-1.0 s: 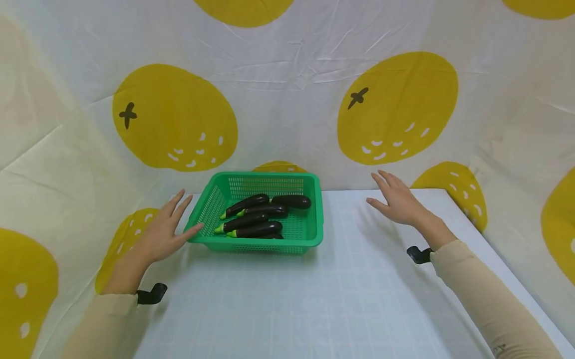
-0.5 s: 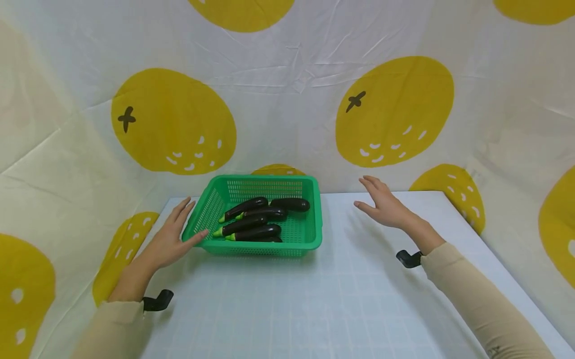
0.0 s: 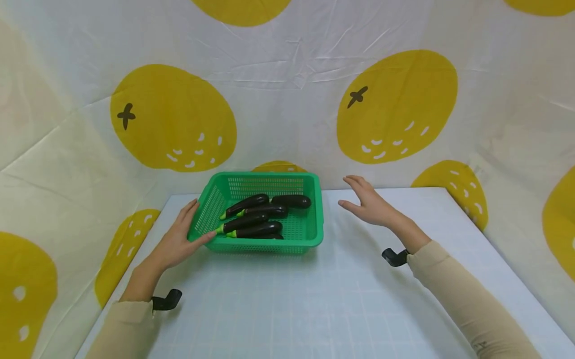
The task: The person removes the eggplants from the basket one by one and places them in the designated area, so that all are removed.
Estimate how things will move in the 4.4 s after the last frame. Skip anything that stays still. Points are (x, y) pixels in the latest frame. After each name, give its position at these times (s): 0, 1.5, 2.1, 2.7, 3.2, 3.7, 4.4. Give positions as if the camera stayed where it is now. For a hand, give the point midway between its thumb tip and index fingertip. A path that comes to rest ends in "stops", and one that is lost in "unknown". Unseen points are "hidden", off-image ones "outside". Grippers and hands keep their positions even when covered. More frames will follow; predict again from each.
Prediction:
dark purple eggplant: (292, 201) (287, 201) (288, 202) (288, 196) (281, 196) (294, 192) (331, 194)
right hand: (342, 191) (290, 203) (295, 203) (295, 203) (291, 203) (306, 201) (339, 208)

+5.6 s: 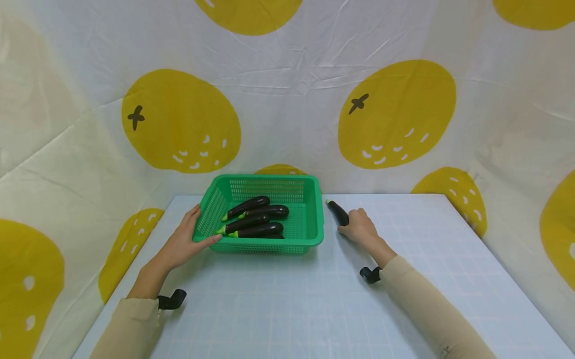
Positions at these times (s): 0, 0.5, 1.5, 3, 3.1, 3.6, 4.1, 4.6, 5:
right hand: (345, 228) (338, 226) (339, 221) (290, 227) (285, 229) (267, 234) (265, 236) (270, 245) (271, 239)

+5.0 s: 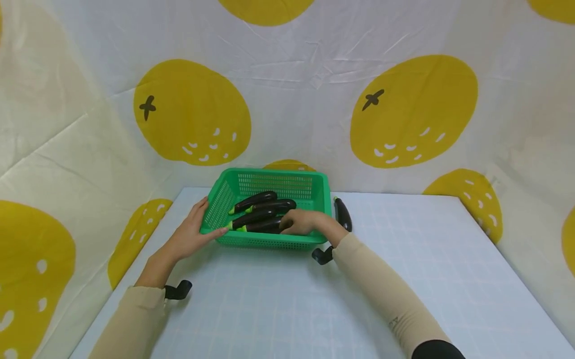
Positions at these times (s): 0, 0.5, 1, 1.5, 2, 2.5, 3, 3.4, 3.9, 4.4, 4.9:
dark purple eggplant: (271, 229) (275, 223) (283, 218) (297, 209) (324, 204) (340, 210) (357, 208) (362, 208) (362, 211) (360, 215) (362, 217)
right hand: (277, 235) (280, 226) (288, 222) (303, 212) (328, 212) (346, 216) (362, 215) (367, 215) stops

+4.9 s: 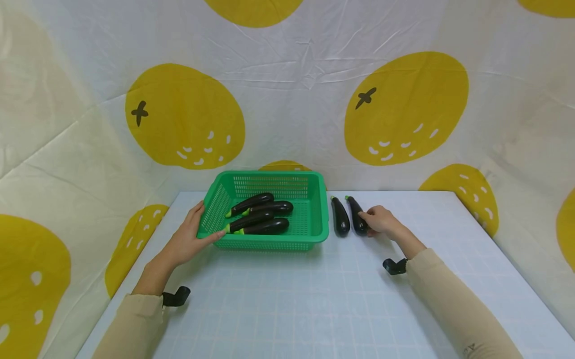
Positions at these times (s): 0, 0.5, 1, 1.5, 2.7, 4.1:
right hand: (363, 217) (367, 213) (358, 210) (334, 209) (279, 220) (272, 232)

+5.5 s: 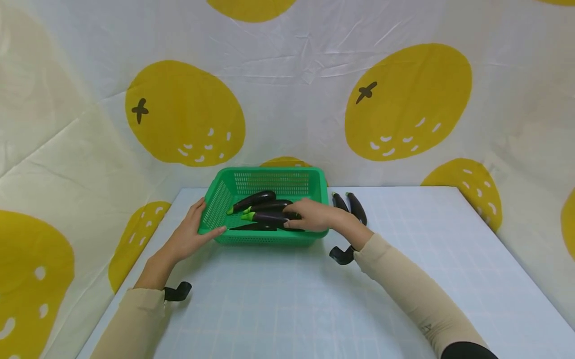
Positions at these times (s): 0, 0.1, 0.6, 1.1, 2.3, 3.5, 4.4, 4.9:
dark purple eggplant: (275, 218) (277, 219) (290, 213) (307, 204) (365, 199) (373, 211) stops
right hand: (281, 221) (283, 221) (296, 217) (314, 210) (372, 206) (380, 215) (379, 213) (347, 212)

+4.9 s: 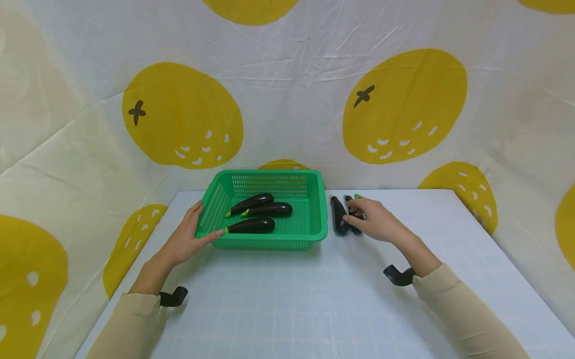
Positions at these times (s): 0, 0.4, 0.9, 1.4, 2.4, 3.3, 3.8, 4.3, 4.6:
dark purple eggplant: (251, 226) (251, 226) (251, 226) (251, 226) (248, 227) (256, 219) (263, 219) (275, 215) (285, 209)
right hand: (345, 215) (318, 217) (284, 220) (263, 222) (256, 228) (264, 222) (273, 223) (287, 221) (297, 218)

